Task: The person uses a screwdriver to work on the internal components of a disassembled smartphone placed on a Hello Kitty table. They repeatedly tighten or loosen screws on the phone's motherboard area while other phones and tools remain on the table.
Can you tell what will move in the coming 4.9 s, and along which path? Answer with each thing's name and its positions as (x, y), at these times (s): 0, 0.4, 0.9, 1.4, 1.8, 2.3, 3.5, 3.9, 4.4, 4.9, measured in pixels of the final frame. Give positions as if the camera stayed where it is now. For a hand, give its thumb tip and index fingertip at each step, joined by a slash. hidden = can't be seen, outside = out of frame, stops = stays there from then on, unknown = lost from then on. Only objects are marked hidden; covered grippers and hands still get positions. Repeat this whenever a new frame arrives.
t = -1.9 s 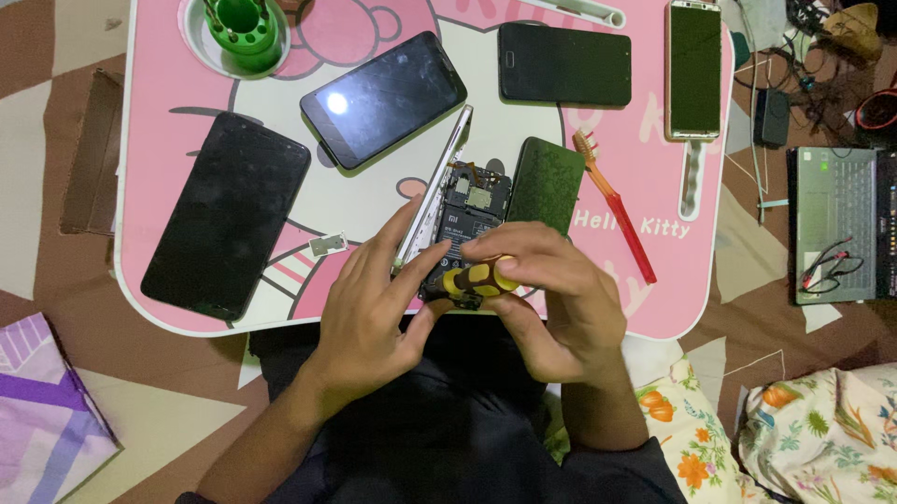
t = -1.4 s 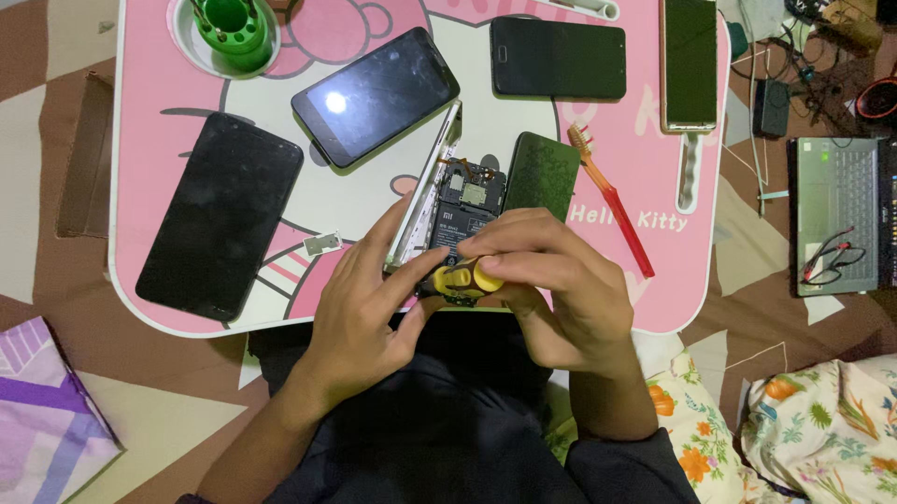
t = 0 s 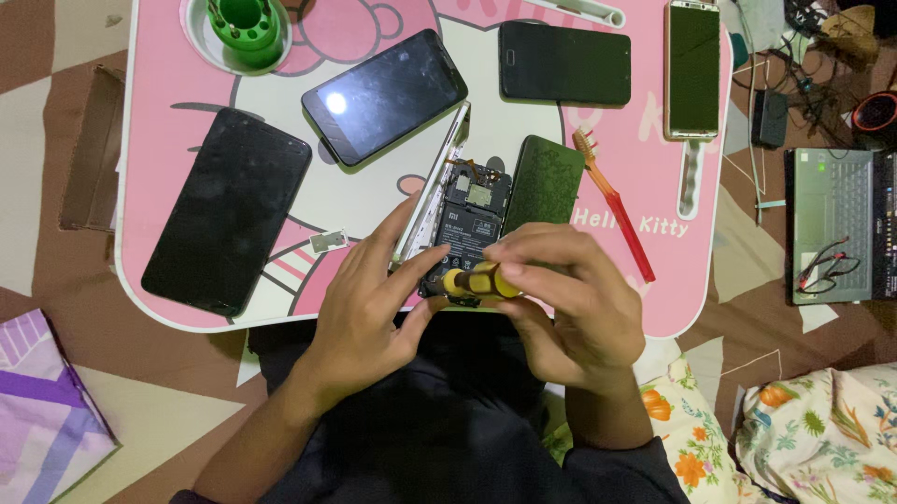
yellow and brown screwdriver: (481, 281) (473, 290) (464, 289) (463, 299) (467, 289) (466, 296) hidden hidden hidden hidden
silver phone back cover: (432, 183) (431, 183) (432, 186) (433, 184) (432, 185) (432, 186) (458, 183) (448, 170) (439, 162) (434, 159)
left hand: (435, 306)/(445, 247) (433, 306)/(442, 249) (427, 309)/(441, 250) (423, 311)/(442, 251) (424, 308)/(442, 249) (432, 305)/(442, 249) (435, 296)/(434, 255) (430, 285)/(431, 230) (404, 273)/(423, 227) (409, 275)/(428, 229)
right hand: (482, 297)/(503, 263) (466, 319)/(491, 265) (444, 316)/(482, 268) (450, 327)/(464, 275) (442, 312)/(484, 259) (453, 317)/(466, 267) (460, 351)/(457, 334) (405, 271)/(408, 234) (389, 266)/(388, 235) (388, 269)/(384, 244)

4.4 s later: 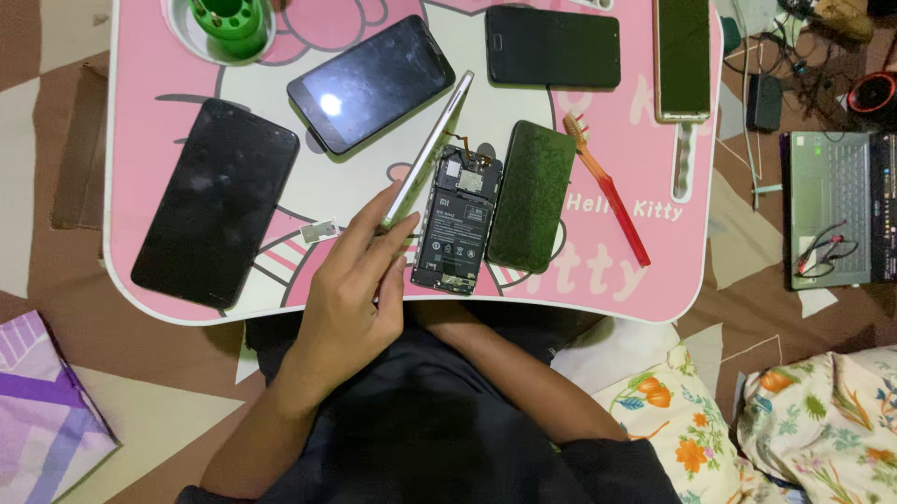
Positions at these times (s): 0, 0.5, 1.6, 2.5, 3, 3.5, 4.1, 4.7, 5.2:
yellow and brown screwdriver: hidden hidden hidden (489, 364) (538, 329) (490, 311) (547, 303) (539, 299) (530, 296)
silver phone back cover: (428, 150) (424, 147) (448, 161) (464, 171) (456, 167) stops
left hand: (396, 262)/(413, 214) (401, 263)/(418, 216) (428, 275)/(440, 238) (422, 267)/(428, 241) (461, 353)/(463, 344) (426, 327)/(419, 314) (414, 307)/(406, 301) (424, 310)/(411, 305) (444, 323)/(427, 320)
right hand: (386, 259)/(384, 228) (384, 261)/(380, 237) (403, 323)/(388, 308) (440, 356)/(480, 344) (473, 343)/(529, 355) (463, 356)/(513, 264) (551, 314)/(567, 273) (554, 309)/(559, 275) (541, 301)/(553, 265)

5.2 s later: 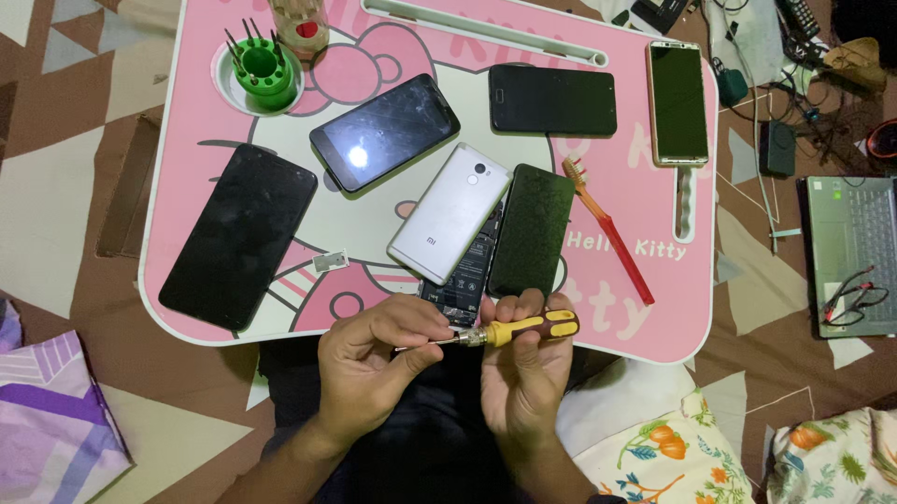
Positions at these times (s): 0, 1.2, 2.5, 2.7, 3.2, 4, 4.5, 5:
yellow and brown screwdriver: (521, 329) (473, 370) (454, 224) (452, 237) (445, 280) (441, 284) stops
left hand: (439, 352)/(422, 347) (433, 363)/(411, 361) (415, 284)/(418, 272) (415, 288)/(416, 278) (419, 296)/(444, 263) (426, 301)/(439, 274) (422, 303)/(443, 266) (421, 303)/(443, 261)
right hand: (531, 332)/(545, 300) (464, 379)/(476, 357) (424, 255)/(437, 191) (421, 269)/(443, 202) (444, 302)/(447, 254) (435, 316)/(441, 276) (437, 302)/(436, 276) (427, 311)/(426, 273)

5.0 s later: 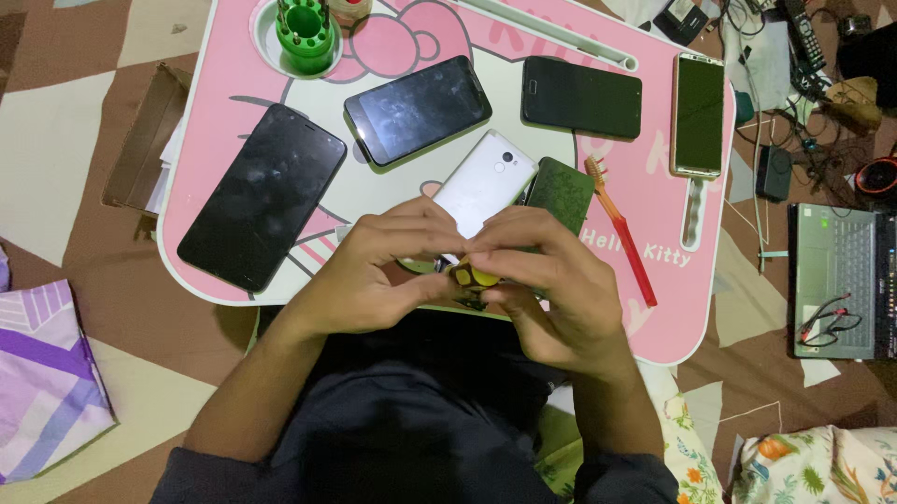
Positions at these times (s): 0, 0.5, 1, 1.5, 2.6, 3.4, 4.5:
yellow and brown screwdriver: (474, 273) (475, 273) (476, 269) (481, 272) (476, 270) (479, 275) (495, 274)
left hand: (445, 289)/(475, 249) (441, 288)/(468, 251) (455, 288)/(472, 248) (457, 293)/(477, 254) (441, 291)/(459, 256) (430, 291)/(440, 257) (466, 295)/(485, 264)
right hand: (467, 294)/(477, 254) (470, 295)/(482, 251) (471, 290)/(476, 244) (487, 291)/(485, 246) (477, 303)/(482, 263) (479, 296)/(489, 254) (498, 299)/(508, 255)

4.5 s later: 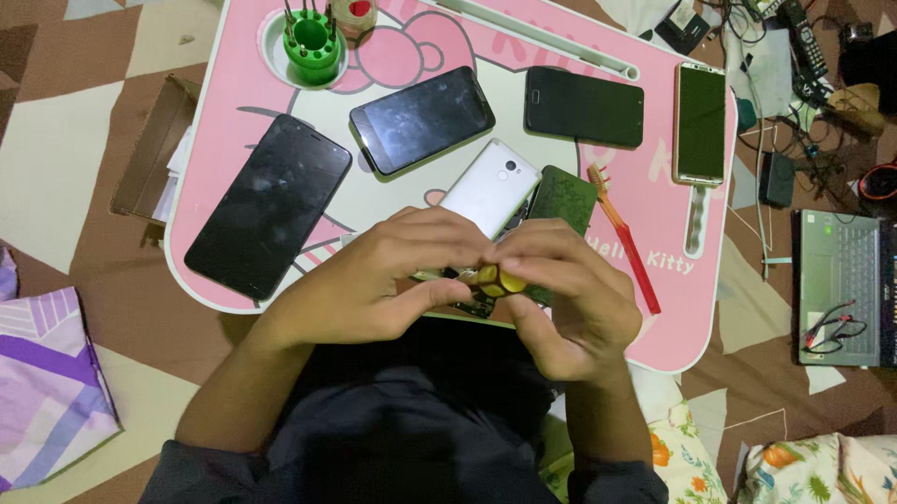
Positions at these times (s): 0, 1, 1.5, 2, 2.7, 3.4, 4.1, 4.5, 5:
yellow and brown screwdriver: (496, 279) (478, 279) (484, 278) (481, 278) (480, 272) (479, 276) (478, 270) (459, 257) (471, 261)
left hand: (467, 299)/(486, 269) (428, 293)/(455, 266) (432, 297)/(446, 263) (432, 297)/(447, 261) (427, 293)/(447, 266) (417, 306)/(437, 282) (401, 301)/(430, 267) (387, 293)/(409, 268) (388, 293)/(409, 264)
right hand: (499, 303)/(510, 261) (484, 302)/(499, 263) (483, 311)/(499, 269) (475, 304)/(496, 267) (467, 294)/(495, 260) (463, 304)/(491, 269) (456, 295)/(491, 261) (425, 285)/(478, 240) (428, 277)/(500, 248)

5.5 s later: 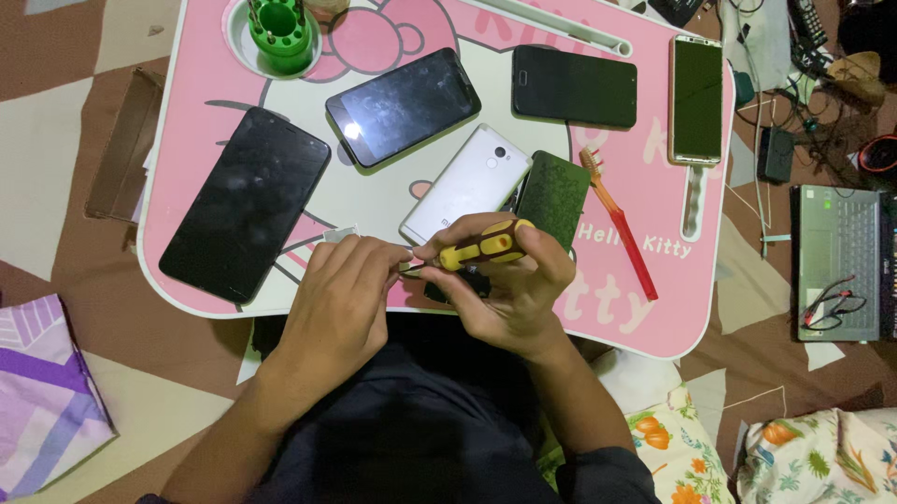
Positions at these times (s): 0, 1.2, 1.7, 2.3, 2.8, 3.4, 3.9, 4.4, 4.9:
yellow and brown screwdriver: (476, 249) (546, 259) (513, 272) (499, 278) (480, 287) (479, 291) (469, 288) stops
thin metal screwdriver bit: (408, 269) (457, 281) (440, 288) (434, 289) hidden hidden hidden hidden hidden
left hand: (385, 278)/(403, 256) (412, 297)/(414, 268) (403, 293)/(408, 267) (404, 297)/(411, 269) (405, 301)/(410, 269) (404, 297)/(417, 267) (417, 300)/(439, 261) (443, 300)/(466, 270) (448, 296)/(465, 265)
right hand: (426, 268)/(509, 229) (483, 278)/(597, 232) (462, 288)/(548, 256) (453, 293)/(529, 265) (438, 301)/(485, 282) (459, 317)/(489, 290) (478, 297)/(486, 270) (462, 299)/(471, 255) (457, 310)/(475, 256)

